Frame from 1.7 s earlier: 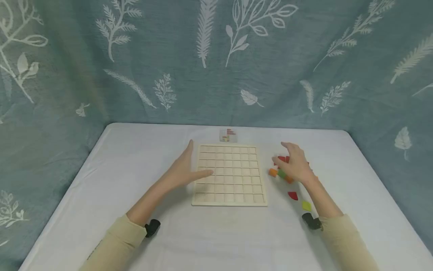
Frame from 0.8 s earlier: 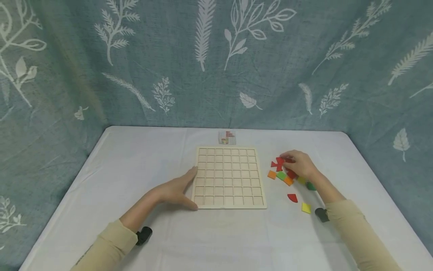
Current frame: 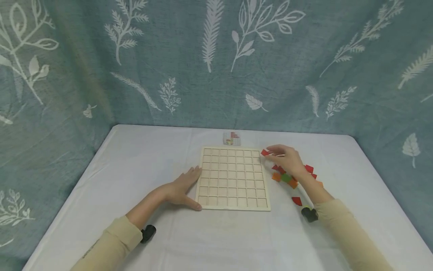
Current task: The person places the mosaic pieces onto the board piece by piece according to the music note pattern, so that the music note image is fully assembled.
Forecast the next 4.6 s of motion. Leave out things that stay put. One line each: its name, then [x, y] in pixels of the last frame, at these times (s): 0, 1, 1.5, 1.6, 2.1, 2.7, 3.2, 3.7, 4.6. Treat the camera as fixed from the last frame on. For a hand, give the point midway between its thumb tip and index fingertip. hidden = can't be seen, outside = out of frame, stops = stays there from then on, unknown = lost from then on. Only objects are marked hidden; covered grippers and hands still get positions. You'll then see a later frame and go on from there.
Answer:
red square tile: [265, 153] [231, 153] stops
red triangle tile: [275, 167] [275, 167] [275, 167] [275, 167] [275, 168] [274, 166] [246, 155] [239, 154] [239, 152]
right hand: [256, 153] [225, 152] [247, 148] [256, 151] [265, 167] [263, 164] [238, 154] [230, 151] [242, 148]

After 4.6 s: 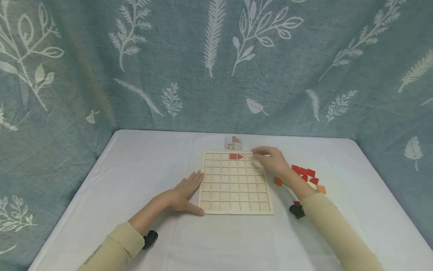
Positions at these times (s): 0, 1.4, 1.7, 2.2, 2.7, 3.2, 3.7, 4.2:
red square tile: [296, 168] [294, 165] [293, 165] [279, 159] [247, 160] [238, 162] [234, 162] [234, 163]
right hand: [243, 152] [284, 165] [281, 165] [268, 158] [237, 158] [227, 162] [226, 161] [237, 158]

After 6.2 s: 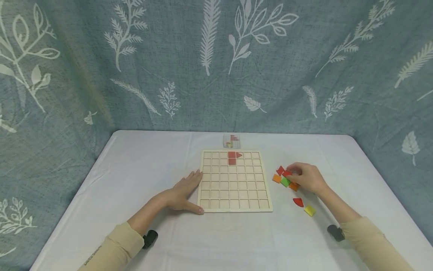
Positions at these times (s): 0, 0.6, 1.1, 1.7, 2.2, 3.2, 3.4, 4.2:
red square tile: [287, 174] [287, 174] [278, 168] [246, 164] [240, 162] stops
right hand: [276, 172] [275, 173] [267, 166] [235, 162] [231, 161] [241, 159] [252, 159] [271, 167]

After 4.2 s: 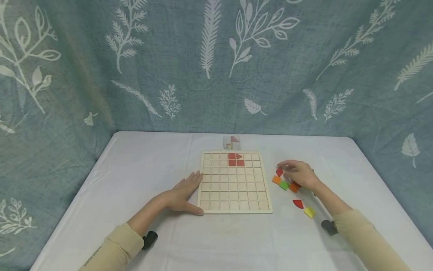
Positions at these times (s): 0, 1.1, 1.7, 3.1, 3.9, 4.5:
red triangle tile: [279, 172] [265, 166] [249, 164] stops
right hand: [271, 169] [253, 166] [238, 164] [259, 159] [295, 169] [289, 169]

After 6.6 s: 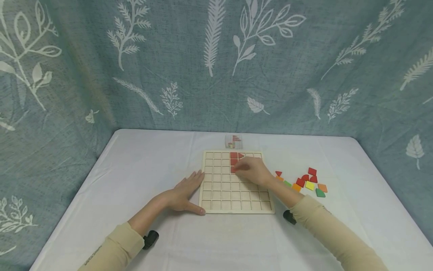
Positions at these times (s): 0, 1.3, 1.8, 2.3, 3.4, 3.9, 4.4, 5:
red square tile: [300, 182] [300, 182] [300, 186] [298, 183] [247, 175] [243, 173] stops
right hand: [225, 170] [286, 179] [291, 184] [287, 181] [239, 174] [234, 172] [235, 169] [252, 165]

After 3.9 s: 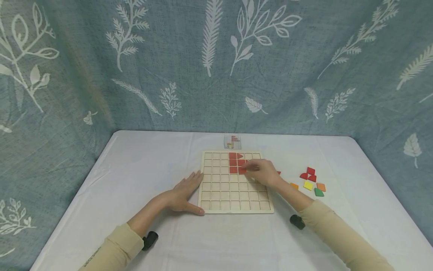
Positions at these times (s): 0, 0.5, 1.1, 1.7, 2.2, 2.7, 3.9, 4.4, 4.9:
red square tile: [311, 171] [311, 171] [311, 171] [311, 171] [309, 167] [305, 165] [253, 165] stops
right hand: [234, 170] [234, 167] [251, 162] [296, 163] [299, 166] [296, 165] [244, 165] [245, 163] [266, 160]

